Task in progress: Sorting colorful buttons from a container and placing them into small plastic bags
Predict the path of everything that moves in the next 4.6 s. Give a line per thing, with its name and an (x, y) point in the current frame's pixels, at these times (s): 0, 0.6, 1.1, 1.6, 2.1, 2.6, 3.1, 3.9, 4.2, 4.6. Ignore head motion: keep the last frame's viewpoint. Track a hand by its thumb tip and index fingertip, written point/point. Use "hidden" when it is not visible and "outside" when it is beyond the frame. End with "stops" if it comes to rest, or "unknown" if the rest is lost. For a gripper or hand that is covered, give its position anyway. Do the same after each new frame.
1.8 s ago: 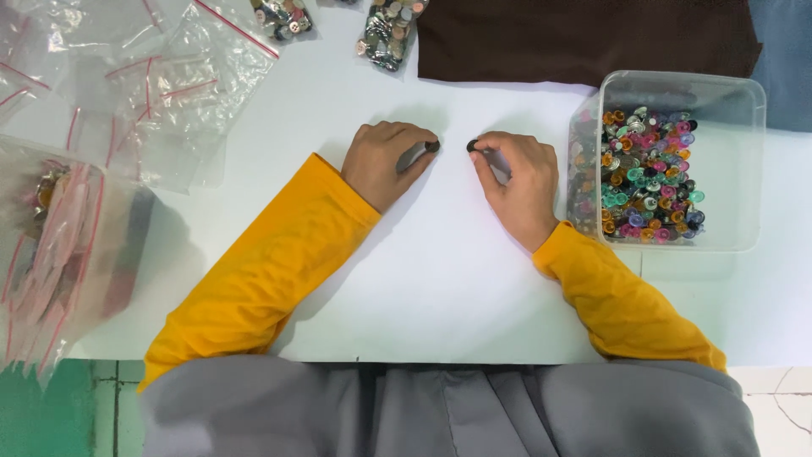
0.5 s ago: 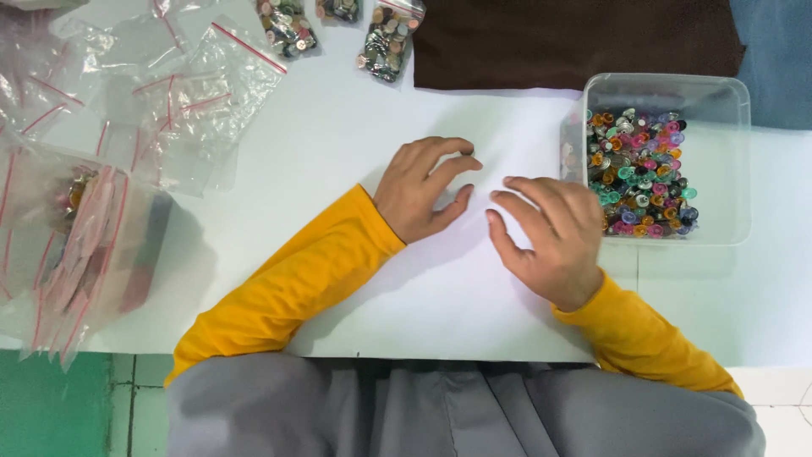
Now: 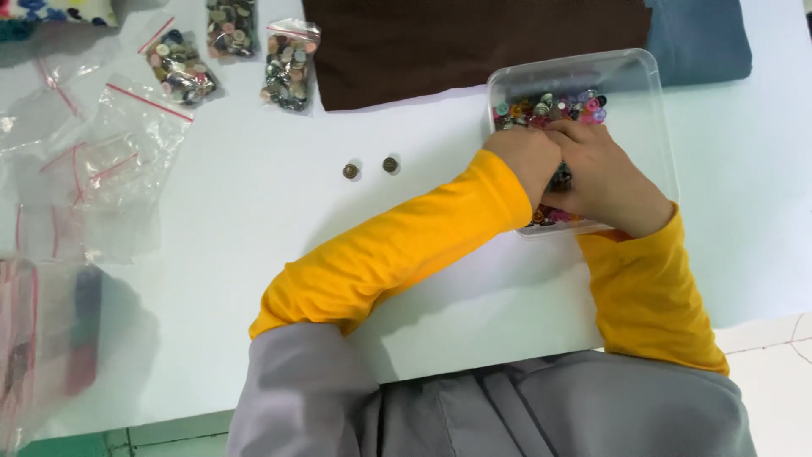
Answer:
round bronze button: hidden hidden hidden hidden hidden (368, 205) (275, 186) (260, 176) stops
round bronze button: hidden hidden hidden hidden hidden (442, 264) (305, 192) (306, 173) stops
left hand: (529, 198)/(538, 163) (547, 134)/(533, 142) (544, 125)/(566, 117) (556, 121)/(551, 116) (544, 124)/(546, 121) (362, 211)/(363, 200) (264, 190)/(258, 182) (247, 178)/(244, 173) (261, 191)/(244, 172) (258, 184)/(249, 168)
right hand: (534, 196)/(525, 143) (565, 146)/(557, 121) (577, 126)/(569, 116) (589, 115)/(585, 105) (590, 119)/(587, 115) (430, 272)/(427, 277) (288, 195)/(287, 199) (291, 179)/(289, 182) stops

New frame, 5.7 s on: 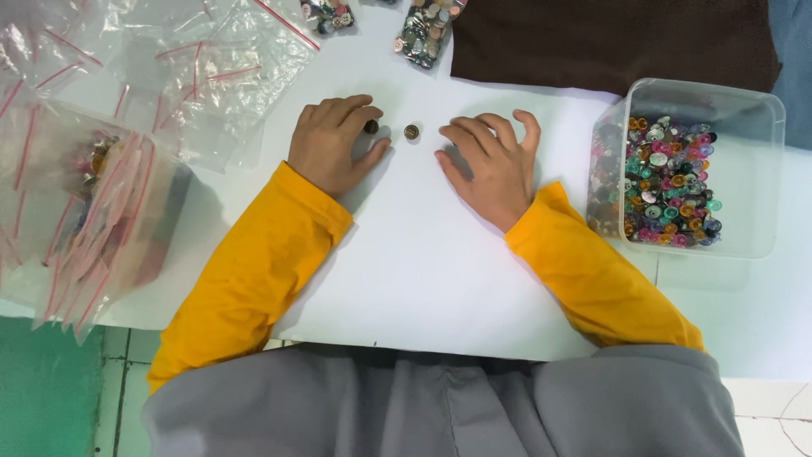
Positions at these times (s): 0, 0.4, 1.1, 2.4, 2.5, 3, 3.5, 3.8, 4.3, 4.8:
left hand: (384, 138)/(379, 113) (451, 193)/(456, 170) (630, 189)/(635, 148) (698, 157)/(719, 131) (699, 155)/(717, 137) (711, 144)/(720, 143) (703, 143)/(737, 130) (665, 140)/(681, 133) (694, 160)/(706, 147) (714, 160)/(738, 137)
right hand: (439, 148)/(443, 131) (507, 207)/(513, 185) (655, 207)/(673, 138) (711, 160)/(706, 153) (707, 158)/(703, 151) (741, 139)/(756, 116) (776, 144)/(760, 111) (703, 167)/(687, 152) (708, 161)/(701, 149) (755, 159)/(733, 148)

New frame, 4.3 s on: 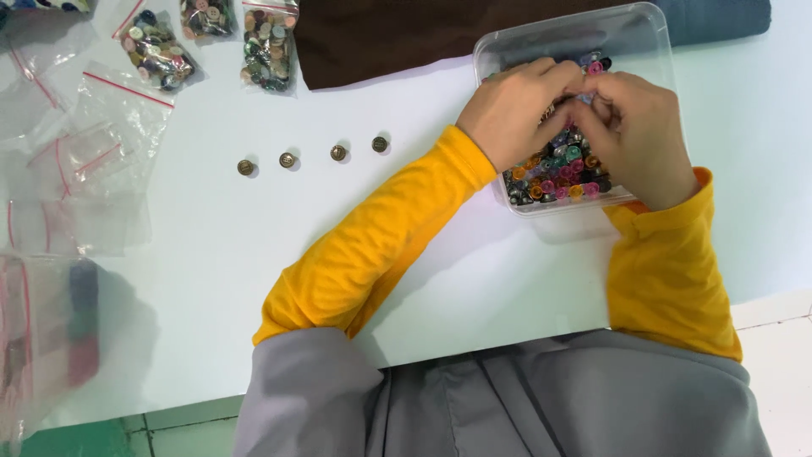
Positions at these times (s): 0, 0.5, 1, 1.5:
round bronze button: hidden (551, 101) (349, 209) hidden
round bronze button: hidden hidden (402, 265) (363, 179)
left hand: (564, 110)/(568, 94) (552, 118)/(562, 88) (355, 211)/(350, 202) (338, 190)/(332, 186)
right hand: (582, 106)/(570, 94) (590, 106)/(575, 95) (395, 269)/(398, 260) (359, 195)/(364, 187)

